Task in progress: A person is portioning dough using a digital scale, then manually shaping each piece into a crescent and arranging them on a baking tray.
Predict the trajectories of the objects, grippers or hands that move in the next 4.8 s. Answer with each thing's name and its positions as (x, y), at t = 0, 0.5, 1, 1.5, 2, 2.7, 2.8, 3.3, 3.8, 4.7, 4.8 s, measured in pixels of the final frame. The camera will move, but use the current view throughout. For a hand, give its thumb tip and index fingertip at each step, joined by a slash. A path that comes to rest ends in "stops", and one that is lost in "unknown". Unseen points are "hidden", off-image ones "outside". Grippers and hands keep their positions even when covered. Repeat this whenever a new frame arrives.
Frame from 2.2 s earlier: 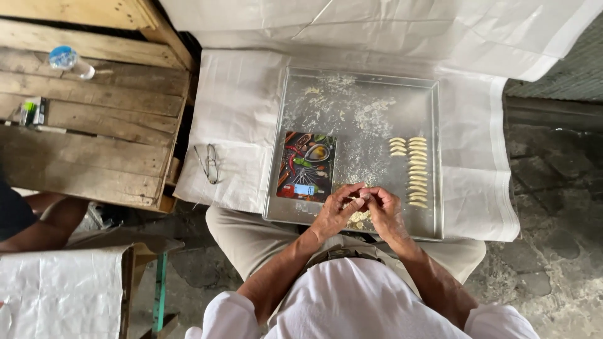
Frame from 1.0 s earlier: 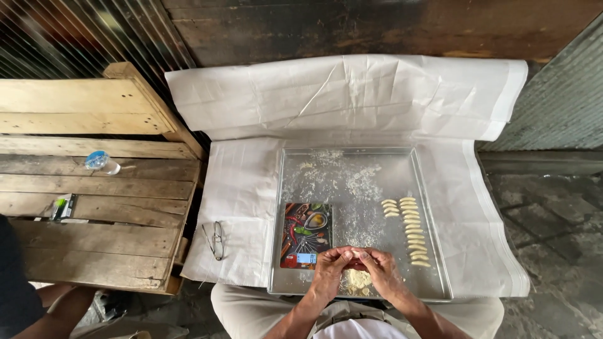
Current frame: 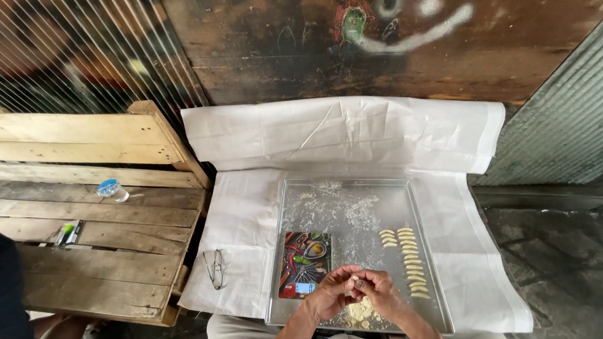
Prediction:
left hand: (354, 282)/(358, 270) (353, 280)/(357, 279) (354, 280)/(358, 277) (350, 271)/(349, 276) (355, 273)/(355, 265) (346, 271)/(357, 280) (350, 275)/(362, 279) (348, 273)/(351, 279) (347, 278)/(348, 271) (363, 278)/(365, 281) (363, 276)/(365, 281)
right hand: (352, 283)/(349, 285) (352, 279)/(343, 272) (367, 272)/(359, 276) (356, 274)/(352, 265) (363, 269)/(359, 278) (358, 269)/(356, 271) (359, 271)/(354, 270) (354, 273)/(352, 268) (351, 279)/(341, 266) (364, 281)/(359, 282) (364, 280)/(363, 271)

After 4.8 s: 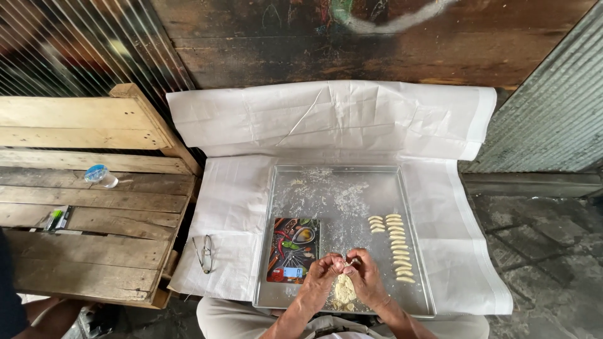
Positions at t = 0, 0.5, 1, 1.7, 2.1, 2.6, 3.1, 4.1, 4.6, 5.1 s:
small pale dough piece: (346, 264) (341, 259) (335, 262) (338, 256) (336, 260) (337, 256) (339, 261) (341, 264) (335, 257) (334, 256)
left hand: (344, 263)/(346, 268) (335, 259)/(341, 263) (331, 259)/(336, 265) (335, 259)/(339, 255) (335, 257)/(334, 259) (332, 256)/(335, 254) (335, 262)/(340, 253) (334, 259)/(338, 266) (330, 255)/(335, 257) (328, 251)/(327, 260)
right hand: (347, 267)/(347, 258) (343, 258)/(342, 260) (333, 263)/(330, 260) (338, 259)/(334, 266) (337, 265)/(333, 269) (335, 259)/(331, 268) (339, 254)/(337, 255) (344, 261)/(340, 264) (335, 258)/(334, 255) (335, 255)/(332, 254)

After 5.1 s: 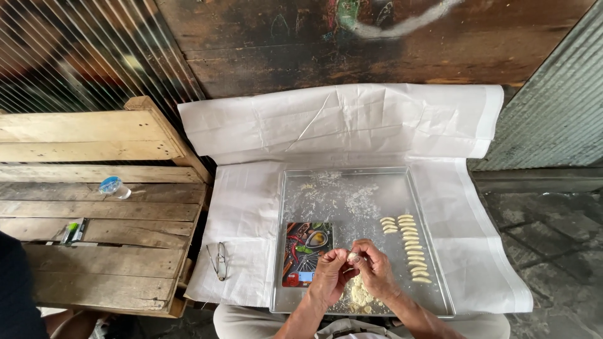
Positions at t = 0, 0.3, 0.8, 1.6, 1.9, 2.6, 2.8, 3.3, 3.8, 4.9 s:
left hand: (347, 252)/(346, 261) (348, 257)/(348, 248) (349, 264)/(350, 266) (348, 261)/(353, 260) (348, 267)/(351, 273) (353, 262)/(355, 258) (355, 262)/(358, 261) (354, 260)/(349, 248) (351, 256)/(356, 252) (346, 263)/(350, 269)
right hand: (353, 255)/(350, 255) (352, 256)/(346, 254) (353, 267)/(353, 261) (352, 261)/(348, 257) (356, 267)/(352, 268) (362, 258)/(358, 260) (359, 260)/(356, 258) (358, 258)/(349, 258) (355, 258)/(354, 263) (351, 268)/(351, 262)

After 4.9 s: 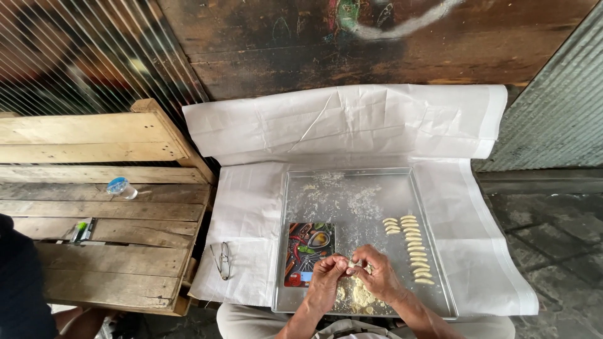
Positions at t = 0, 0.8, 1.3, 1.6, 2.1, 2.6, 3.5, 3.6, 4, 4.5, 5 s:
small pale dough piece: (351, 266) (348, 258) (349, 260) (348, 267) (353, 254) (363, 261) (357, 252) (358, 253) (351, 256) (349, 263) (350, 236)
left hand: (346, 263)/(349, 268) (347, 262)/(351, 262) (345, 257)/(351, 260) (343, 261)/(352, 262) (352, 256)/(356, 254) (361, 255)/(360, 263) (351, 262)/(356, 262) (355, 257)/(360, 263) (348, 256)/(352, 260) (349, 258)/(351, 265) (343, 231)/(350, 247)
right hand: (351, 268)/(352, 262) (352, 263)/(350, 254) (354, 259)/(351, 257) (352, 263)/(342, 259) (357, 256)/(353, 255) (364, 259)/(359, 257) (359, 253)/(359, 246) (364, 255)/(358, 251) (352, 258)/(359, 258) (347, 268)/(354, 265) (353, 234)/(352, 231)

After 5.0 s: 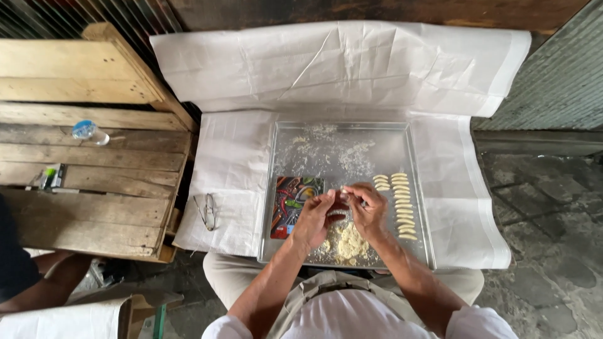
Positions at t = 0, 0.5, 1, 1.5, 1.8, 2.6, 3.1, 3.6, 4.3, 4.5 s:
small pale dough piece: (342, 194) (344, 193) (346, 196) (342, 201) (343, 212) (332, 205) (340, 211) (337, 215) (341, 211) (346, 211)
left hand: (334, 189)/(341, 205) (343, 188)/(348, 198) (346, 199)/(351, 187) (336, 203)/(336, 199) (340, 217)/(340, 207) (331, 209)/(330, 198) (340, 211)/(341, 211) (340, 221)/(342, 213) (335, 213)/(341, 208) (343, 219)/(350, 213)
right hand: (344, 191)/(343, 188) (347, 192)/(346, 188) (347, 195)/(345, 209) (341, 198)/(332, 207) (342, 210)/(340, 219) (334, 211)/(332, 203) (343, 211)/(343, 219) (341, 221)/(338, 224) (344, 216)/(341, 217) (348, 213)/(350, 214)

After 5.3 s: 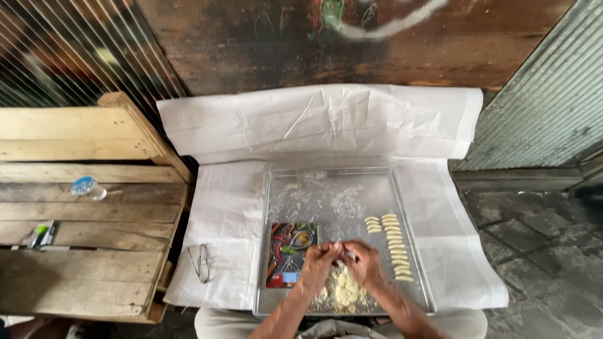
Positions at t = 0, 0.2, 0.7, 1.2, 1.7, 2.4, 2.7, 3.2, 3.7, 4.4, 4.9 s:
small pale dough piece: (342, 249) (345, 233) (343, 226) (345, 226) (344, 225) (340, 229) (345, 238) (344, 240) (349, 247) (346, 248) (346, 239)
left hand: (340, 246)/(345, 258) (333, 225)/(343, 239) (339, 220)/(346, 229) (347, 223)/(353, 228) (342, 231)/(343, 217) (340, 232)/(337, 215) (343, 239)/(344, 228) (340, 236)/(347, 243) stops
right hand: (336, 251)/(338, 246) (346, 231)/(351, 238) (339, 227)/(350, 221) (344, 223)/(349, 227) (347, 227)/(348, 221) (343, 229)/(339, 223) (346, 238)/(341, 239) (340, 243)/(342, 236) (344, 250)/(350, 245) (345, 249)/(342, 239) (348, 236)/(348, 240)

